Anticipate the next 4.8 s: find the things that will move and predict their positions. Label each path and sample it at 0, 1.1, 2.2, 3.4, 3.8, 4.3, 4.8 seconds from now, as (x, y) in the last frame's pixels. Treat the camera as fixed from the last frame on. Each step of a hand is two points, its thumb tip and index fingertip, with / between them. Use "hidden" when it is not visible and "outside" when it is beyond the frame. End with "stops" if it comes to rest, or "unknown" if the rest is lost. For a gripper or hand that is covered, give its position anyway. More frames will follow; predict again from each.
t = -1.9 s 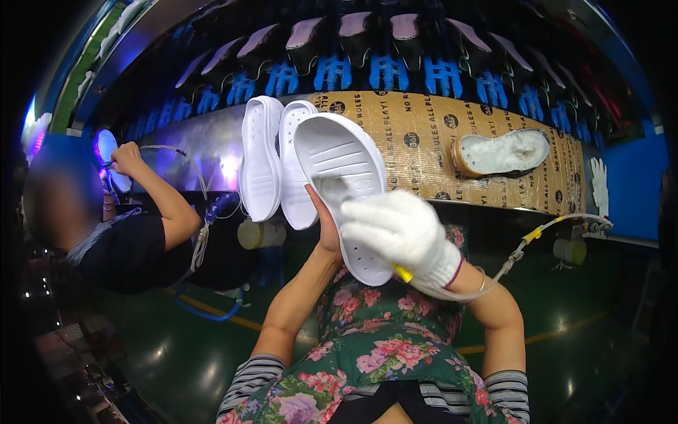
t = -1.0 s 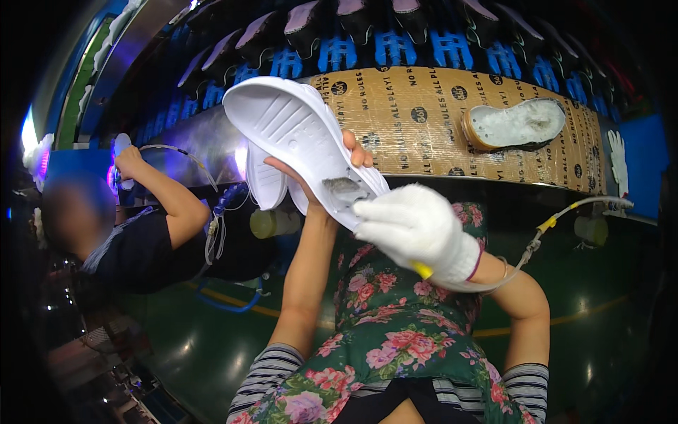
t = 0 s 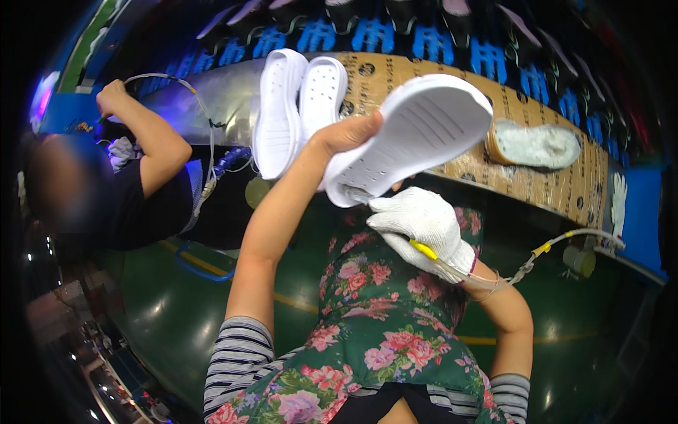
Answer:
white shoe sole: (408, 138) (398, 172) (371, 135) (414, 106) (452, 132) (455, 136) (411, 112)
glue brush with yellow handle and hose: (392, 225) (435, 178) (391, 210) (407, 234) (403, 243) (400, 244) (409, 228)
left hand: (376, 116)/(415, 136) (345, 176)/(413, 160) (327, 154)/(391, 128) (322, 103)/(434, 120) (357, 104)/(450, 131) (358, 107)/(446, 125) (348, 100)/(426, 110)
right hand: (384, 234)/(373, 227) (424, 193)/(421, 171) (386, 217)/(380, 197) (395, 241)/(385, 232) (394, 251)/(382, 239) (395, 255)/(387, 245) (403, 231)/(404, 225)

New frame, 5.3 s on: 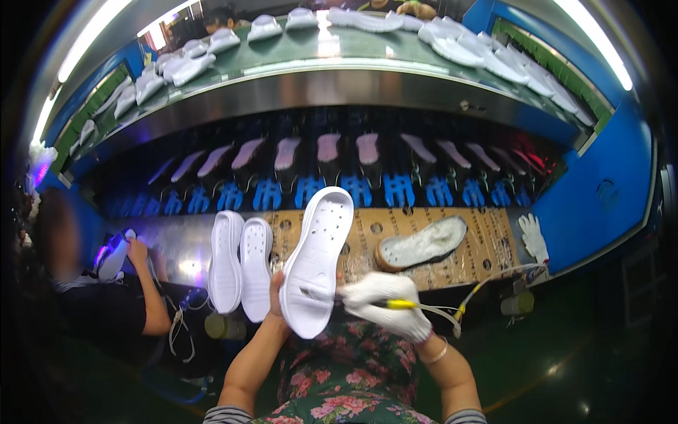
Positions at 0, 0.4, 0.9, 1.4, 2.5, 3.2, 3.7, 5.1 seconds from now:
white shoe sole: (316, 261) (374, 36) (397, 31) (406, 42) hidden hidden hidden hidden
white shoe sole: (191, 69) (191, 69) (191, 69) (191, 69) (329, 335) (316, 309) (296, 305) (296, 270)
glue brush with yellow handle and hose: (358, 300) (395, 287) (398, 293) (391, 295) (342, 298) (316, 297) (314, 317) (316, 342)
left hand: (273, 272)/(323, 252) (326, 37)/(385, 38) (412, 55)/(368, 6) (286, 48)/(254, 15) (310, 300)/(335, 303) (282, 299)/(329, 288) (264, 298)/(308, 282) (248, 257)/(321, 262)
right hand: (356, 305)/(356, 298) (391, 290)/(390, 280) (394, 293)/(393, 284) (388, 298)/(388, 288) (340, 309)/(338, 296) (314, 308)/(301, 296) (313, 325)/(304, 314) (312, 353)/(301, 345)

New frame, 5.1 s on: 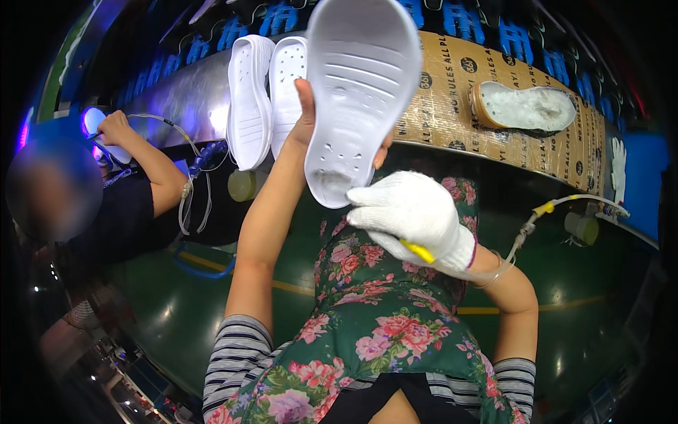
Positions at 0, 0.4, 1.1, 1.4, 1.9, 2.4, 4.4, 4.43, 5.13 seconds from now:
white shoe sole: (355, 101) (398, 120) (328, 100) (373, 154) (395, 156) (368, 141) (424, 104) (423, 105) (401, 106)
glue brush with yellow handle and hose: (376, 217) (378, 217) (436, 146) (419, 148) (413, 127) (376, 180) (375, 237) (375, 240) (423, 157)
left hand: (274, 87)/(392, 93) (355, 89)/(405, 106) (297, 100)/(325, 74) (323, 155)/(383, 139) (350, 168)/(403, 147) (329, 158)/(385, 139) (315, 92)/(426, 101) (317, 92)/(426, 99) (344, 95)/(407, 101)
right hand: (367, 231)/(354, 222) (367, 227)/(350, 223) (437, 150)/(436, 134) (415, 150)/(414, 135) (407, 153)/(390, 118) (377, 185)/(363, 167) (374, 243)/(358, 238) (373, 249)/(357, 244) (418, 169)/(418, 161)

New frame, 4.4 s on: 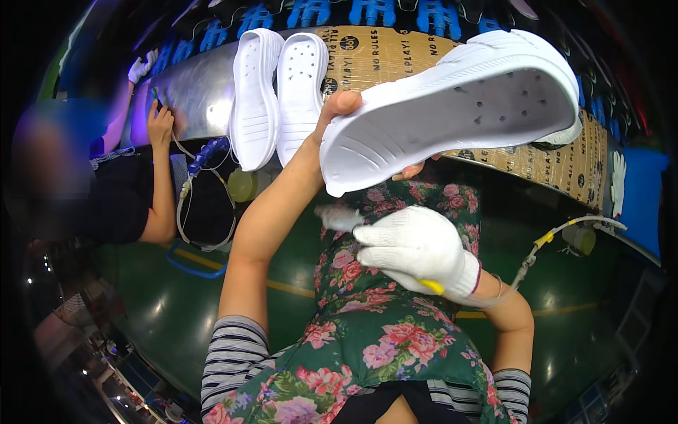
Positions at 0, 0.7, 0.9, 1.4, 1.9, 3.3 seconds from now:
white shoe sole: (445, 114) (415, 112) (417, 137) outside hidden hidden
glue brush with yellow handle and hose: (383, 249) (438, 167) (499, 107) (529, 187) (487, 174) (475, 148)
left hand: (334, 93)/(443, 107) (356, 96)/(419, 106) (365, 122)/(432, 128) (199, 45)/outside unknown
right hand: (380, 257)/(365, 253) (431, 178)/(433, 171) (481, 107)/(484, 96) (522, 192)/(529, 180) (480, 176)/(481, 162) (470, 147)/(473, 133)

